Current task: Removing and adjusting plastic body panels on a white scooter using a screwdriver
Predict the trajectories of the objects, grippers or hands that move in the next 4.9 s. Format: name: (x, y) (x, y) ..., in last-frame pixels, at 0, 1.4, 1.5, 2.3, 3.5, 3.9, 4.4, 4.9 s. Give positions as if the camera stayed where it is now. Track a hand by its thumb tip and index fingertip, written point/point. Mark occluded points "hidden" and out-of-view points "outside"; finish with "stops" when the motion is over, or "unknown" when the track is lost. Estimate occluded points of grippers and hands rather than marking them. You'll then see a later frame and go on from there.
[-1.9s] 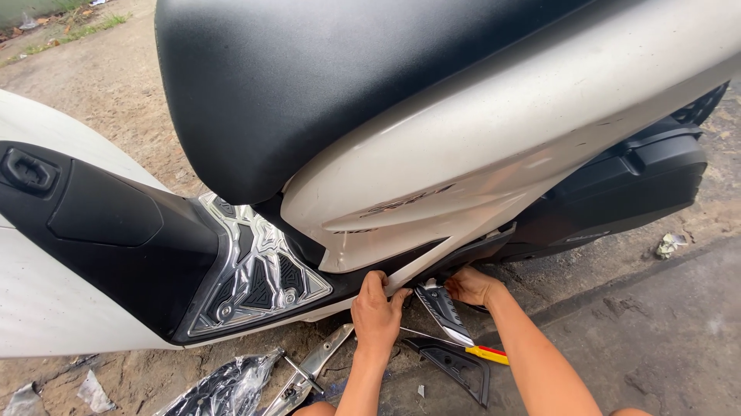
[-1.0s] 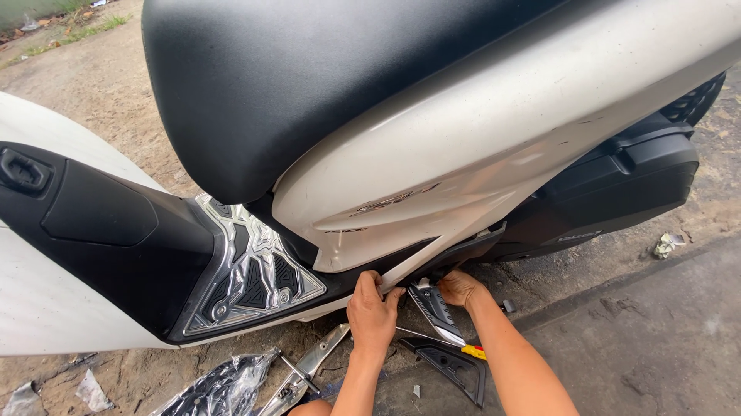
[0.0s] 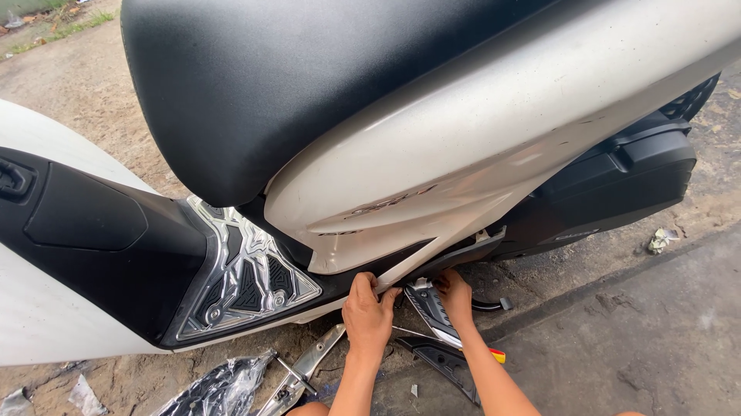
long black plastic side trim panel: (461, 254) (474, 253) (476, 254) (482, 247) (478, 262) (449, 265) (453, 269) (468, 259)
left hand: (394, 290)/(374, 284) (393, 294)/(380, 282) (394, 293)/(380, 281) (425, 279)/(429, 268) (446, 290)/(439, 276) (435, 287)/(427, 272) (432, 281)/(428, 275) (434, 278)/(433, 274)
right hand: (434, 289)/(436, 273) (447, 273)/(446, 274) (447, 272)/(445, 274) (427, 285)/(462, 251) (442, 272)/(465, 262) (444, 265)/(460, 252) (445, 270)/(453, 254) (443, 266)/(461, 261)

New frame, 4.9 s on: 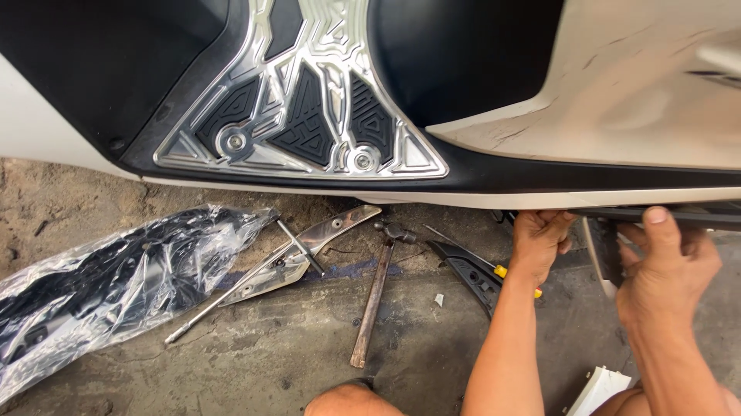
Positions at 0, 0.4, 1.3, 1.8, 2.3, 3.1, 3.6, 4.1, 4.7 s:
long black plastic side trim panel: (677, 216) (690, 201) (680, 188) (618, 182) (665, 156) (692, 171) (674, 174) (657, 162) (657, 162)
left hand: (570, 215)/(571, 210) (566, 208)/(561, 202) (552, 195)/(550, 184) (532, 195)/(509, 196) (636, 175)/(616, 180) (634, 190)/(623, 194) (611, 189)/(609, 191) (551, 230)/(553, 200) (479, 226)/(476, 224)
right hand: (657, 216)/(662, 215) (637, 207)/(646, 197) (628, 199)/(646, 175) (591, 192)/(623, 177) (684, 187)/(718, 158) outside outside (562, 257)/(565, 240) (472, 256)/(473, 243)

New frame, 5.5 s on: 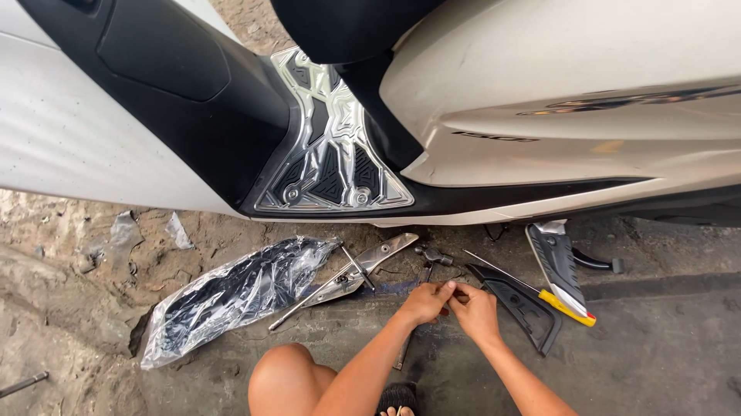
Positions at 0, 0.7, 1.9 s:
metal T-handle socket wrench: (318, 290) (321, 277) (475, 292)
left hand: (450, 284)/(446, 296) (365, 286)/(370, 290) (348, 276)/(350, 278)
right hand: (449, 295)/(448, 289) (423, 297)/(423, 287) (515, 305)/(497, 313)

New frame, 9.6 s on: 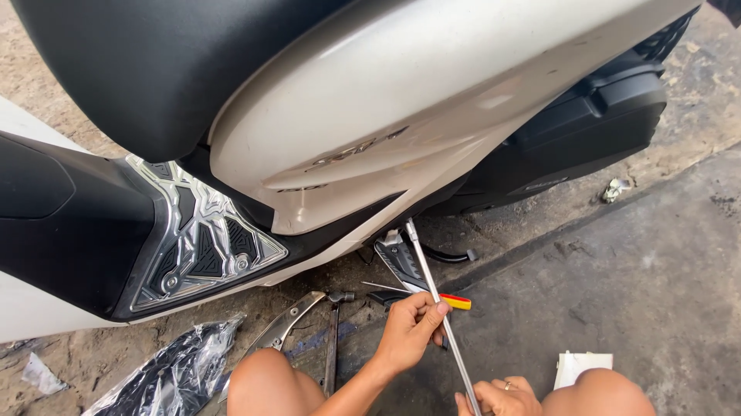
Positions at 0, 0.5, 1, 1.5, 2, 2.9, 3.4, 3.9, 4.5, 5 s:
metal T-handle socket wrench: (446, 324) (421, 381) (367, 383) (387, 379) stops
left hand: (445, 307)/(447, 317) (394, 371)/(399, 362) (338, 319)/(335, 300) (350, 306)/(350, 294) (402, 292)/(411, 279) (456, 281)/(459, 273) (459, 281)/(459, 275) (458, 277)/(456, 274) stops
right hand: (465, 396)/(474, 408) outside outside/(388, 414) (370, 321)/(375, 324) (412, 326)/(409, 322) (483, 182)/(477, 167) (471, 180)/(463, 166) (464, 182)/(459, 175) stops

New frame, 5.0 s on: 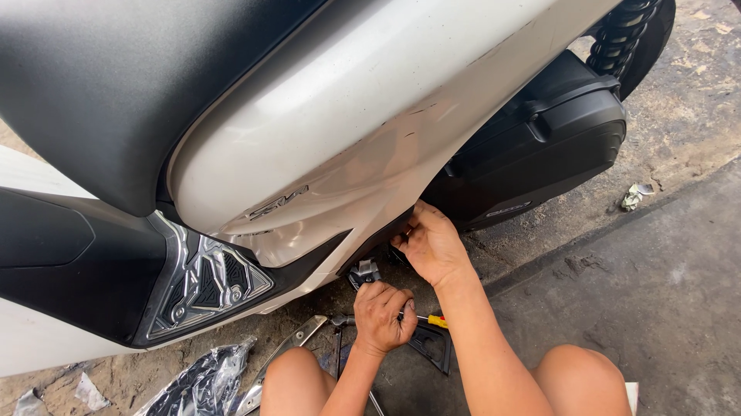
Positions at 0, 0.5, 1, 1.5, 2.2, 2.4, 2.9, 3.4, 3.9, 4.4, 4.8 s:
right hand: (416, 209)/(408, 202) (415, 202)/(409, 210) (418, 206)/(412, 207) (418, 202)/(409, 197) (418, 196)/(409, 199) (419, 193)/(411, 198) (420, 193)/(413, 200) (431, 192)/(414, 191) (402, 220)/(407, 193) stops

